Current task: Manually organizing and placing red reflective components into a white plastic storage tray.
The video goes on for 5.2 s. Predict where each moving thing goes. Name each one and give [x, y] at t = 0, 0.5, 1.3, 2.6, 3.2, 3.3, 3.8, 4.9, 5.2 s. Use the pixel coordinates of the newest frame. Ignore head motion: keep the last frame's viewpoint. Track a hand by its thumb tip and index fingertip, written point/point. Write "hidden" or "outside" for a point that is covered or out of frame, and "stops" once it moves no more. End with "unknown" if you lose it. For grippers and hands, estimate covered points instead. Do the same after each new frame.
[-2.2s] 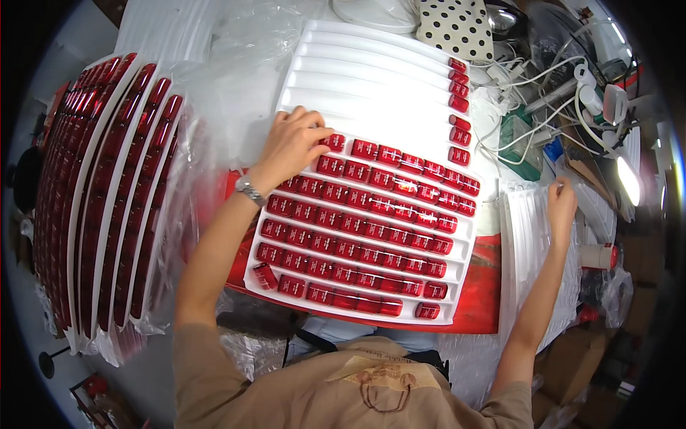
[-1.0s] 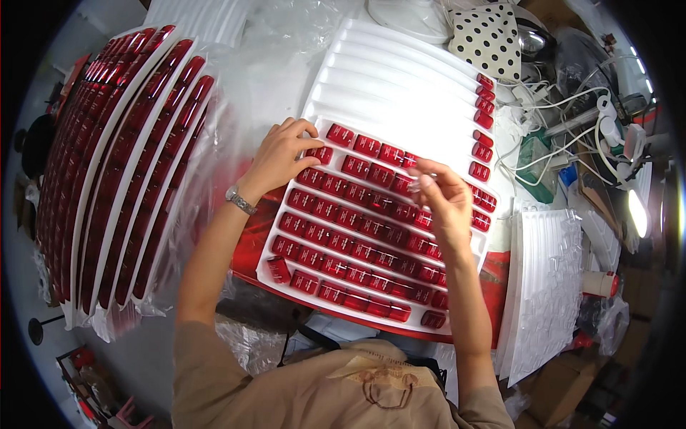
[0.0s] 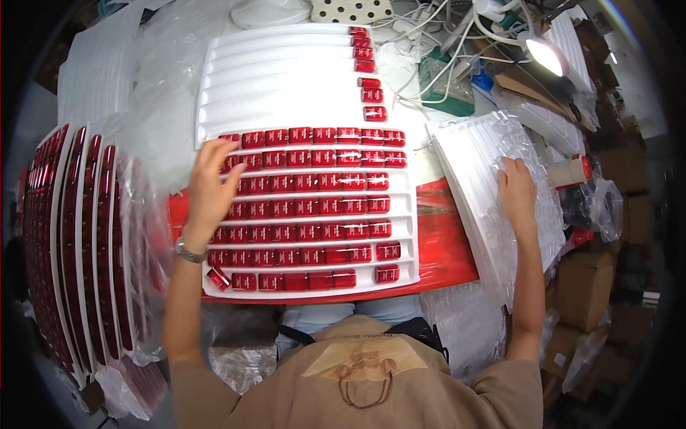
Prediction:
red glossy cap: [377, 181] [378, 180] [372, 185] [387, 168] stops
red glossy cap: [350, 182] hidden hidden [342, 170] [356, 191] [357, 194] [329, 168] [364, 171] [364, 171]
left hand: [246, 166]/[242, 146] [379, 190]/[376, 173] [376, 194]/[368, 176] [344, 178]/[341, 160] [357, 206]/[350, 179] [357, 208]/[352, 183] [331, 178]/[321, 159] [356, 184]/[353, 157] [327, 186]/[323, 170]
right hand: [502, 173]/[504, 162] [440, 197]/[439, 183] [421, 186]/[414, 173] [418, 133]/[416, 133] [357, 173]/[361, 165] [357, 197]/[358, 177] [336, 244]/[329, 222] [498, 169]/[503, 162] [406, 151]/[393, 152]

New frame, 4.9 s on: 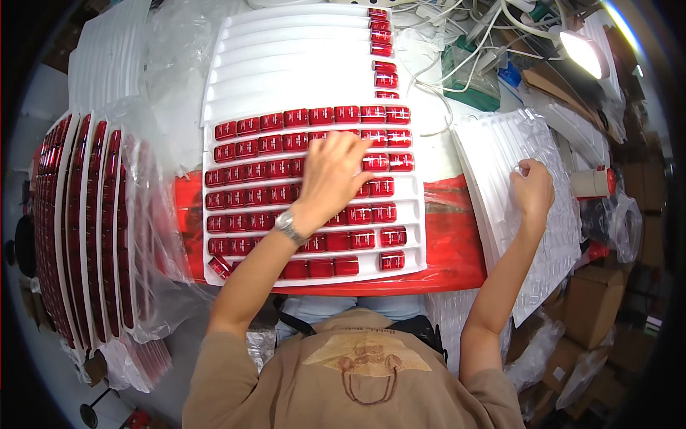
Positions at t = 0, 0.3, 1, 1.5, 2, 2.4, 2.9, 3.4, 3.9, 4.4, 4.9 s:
red glossy cap: hidden hidden [307, 165] [313, 190] [336, 183] [299, 167] [317, 166] stops
red glossy cap: hidden hidden hidden hidden hidden hidden [280, 169] [291, 181] [292, 176] [265, 170] [293, 168]
clear plastic insert: hidden hidden hidden [332, 177] [365, 169] hidden hidden hidden hidden hidden hidden
clear plastic insert: hidden hidden hidden hidden hidden hidden hidden hidden [349, 184] [356, 168] [356, 168]
left hand: [367, 174]/[364, 146] [334, 176]/[330, 159] [320, 174]/[318, 152] [325, 202]/[323, 180] [338, 198]/[336, 175] [305, 179]/[300, 161] [280, 177]/[275, 153] [301, 193]/[297, 171] [297, 191]/[293, 168] [281, 179]/[274, 161] [258, 180]/[255, 160]
right hand: [520, 171]/[525, 164] [420, 145]/[405, 145] [532, 154]/[535, 150] [341, 165]/[350, 167] [363, 160]/[372, 162] [477, 77]/[490, 77] [518, 106]/[523, 105] [305, 167]/[331, 164] [344, 147]/[347, 155] [423, 100]/[434, 97] [455, 100]/[456, 89]

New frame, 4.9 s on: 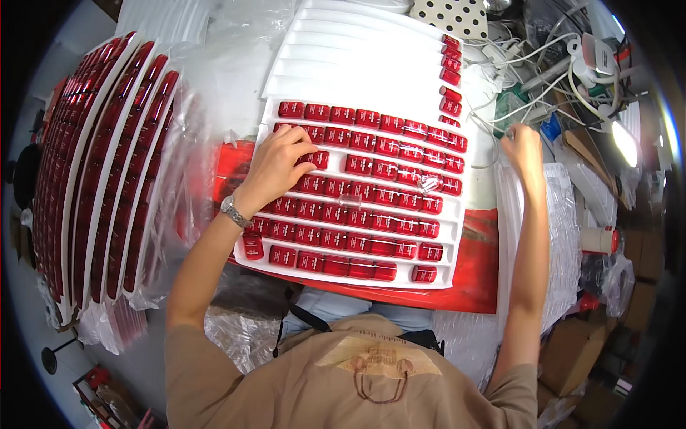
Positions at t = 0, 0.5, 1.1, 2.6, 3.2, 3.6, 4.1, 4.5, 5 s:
red glossy cap: [316, 160] [333, 172] [334, 162] stops
red glossy cap: hidden hidden [291, 156] [309, 158] stops
red glossy cap: hidden hidden hidden [284, 152] [305, 160] [289, 156] stops
red glossy cap: [431, 204] [431, 204] [431, 204] [431, 204] [431, 204] [427, 201] [436, 216] [445, 206] [449, 208]
red glossy cap: hidden hidden hidden hidden [406, 200] hidden hidden hidden [427, 214]
clear plastic insert: [428, 183] [428, 183] [389, 172] hidden hidden hidden hidden hidden hidden
left hand: [310, 168]/[313, 148] [332, 183]/[333, 162] [287, 165]/[288, 146] [285, 164]/[286, 144] [306, 177]/[311, 161] [421, 210]/[425, 194] [428, 223]/[435, 206] [436, 214]/[440, 198] [420, 226]/[425, 205]
right hand: [501, 140]/[504, 130] [400, 197]/[408, 169] [391, 167]/[390, 147] [259, 260]/[251, 240] [524, 192]/[529, 170] [556, 195]/[553, 190] [441, 214]/[451, 203] [547, 189]/[552, 172] [488, 218]/[482, 199]

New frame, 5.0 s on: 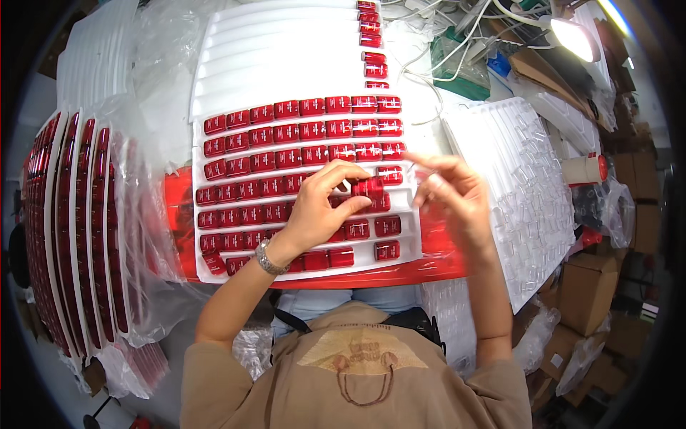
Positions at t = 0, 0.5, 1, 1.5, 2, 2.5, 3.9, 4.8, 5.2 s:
red glossy cap: [368, 188] [341, 158] [354, 206] [362, 179] stops
red glossy cap: hidden hidden hidden hidden [342, 188] [357, 213] [340, 179] stops
red glossy cap: [293, 185] [293, 185] [293, 185] [293, 185] [293, 185] [293, 185] [263, 204] [298, 194] [317, 181]
clear plastic insert: [424, 188] [389, 185] [379, 203] hidden hidden hidden hidden hidden hidden
clear plastic insert: hidden hidden hidden hidden [441, 189] [362, 211] hidden hidden hidden
left hand: [367, 202]/[365, 179] [343, 174]/[336, 152] [355, 220]/[355, 194] [360, 190]/[360, 172] [335, 204]/[336, 181] [343, 224]/[346, 203] [269, 215]/[254, 197] [305, 208]/[304, 185] [293, 196]/[289, 169]
right hand: [435, 175]/[423, 156] [392, 195]/[405, 168] [391, 206]/[389, 231] [496, 201]/[501, 192] [454, 186]/[459, 173] [405, 238]/[415, 207] [326, 283]/[315, 273] [507, 224]/[524, 195] [527, 215]/[531, 197]

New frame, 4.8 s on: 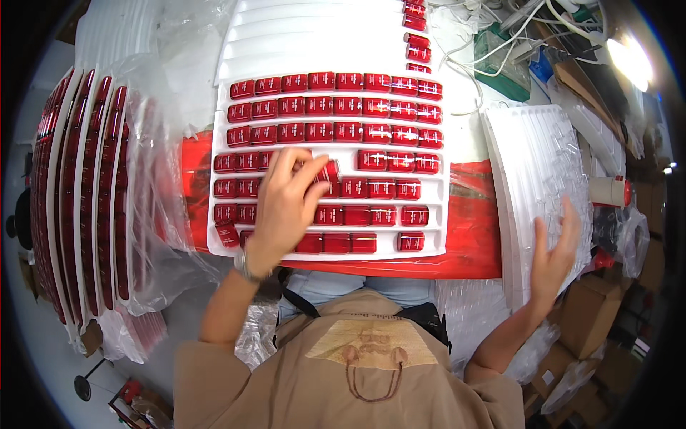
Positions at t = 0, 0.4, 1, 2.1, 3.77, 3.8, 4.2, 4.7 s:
red glossy cap: [325, 172] [348, 160] stops
red glossy cap: [299, 161] [300, 161] [309, 176] hidden [319, 160] stops
red glossy cap: hidden hidden hidden [281, 187] [291, 160] stops
red glossy cap: [249, 162] [249, 162] [249, 162] [249, 162] [236, 160] [236, 161] [279, 190] [264, 160]
left hand: [329, 188]/[332, 163] [317, 173]/[316, 145] [326, 186]/[323, 159] [303, 198]/[299, 174] [234, 167]/[230, 148] [231, 169]/[227, 150] [279, 204]/[275, 181] [246, 167]/[242, 139]
right hand: [530, 231]/[551, 205] [548, 225]/[555, 208] [368, 160]/[358, 152] [296, 202]/[303, 153] [548, 174]/[552, 155] [536, 162]/[541, 142] [286, 207]/[282, 178] [553, 197]/[553, 180]

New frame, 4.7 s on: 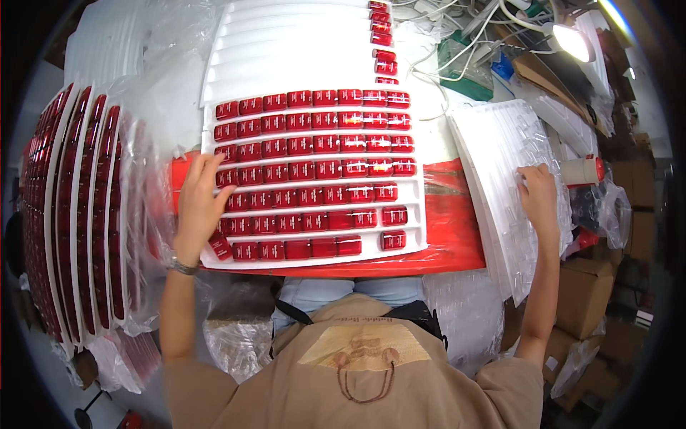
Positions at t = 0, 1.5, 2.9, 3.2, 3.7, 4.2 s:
red glossy cap: [361, 193] [376, 207] [381, 191] stops
red glossy cap: [311, 196] hidden [310, 196] [311, 193] [337, 208] [329, 195]
left hand: [234, 183]/[228, 156] [386, 219]/[378, 197] [327, 205]/[323, 181] [311, 203]/[307, 185] [334, 222]/[329, 198] [285, 209]/[281, 188]
right hand: [526, 184]/[524, 168] [392, 221]/[397, 198] [524, 197]/[535, 179] [537, 177]/[543, 166] [359, 224]/[355, 195] [405, 190]/[391, 180]

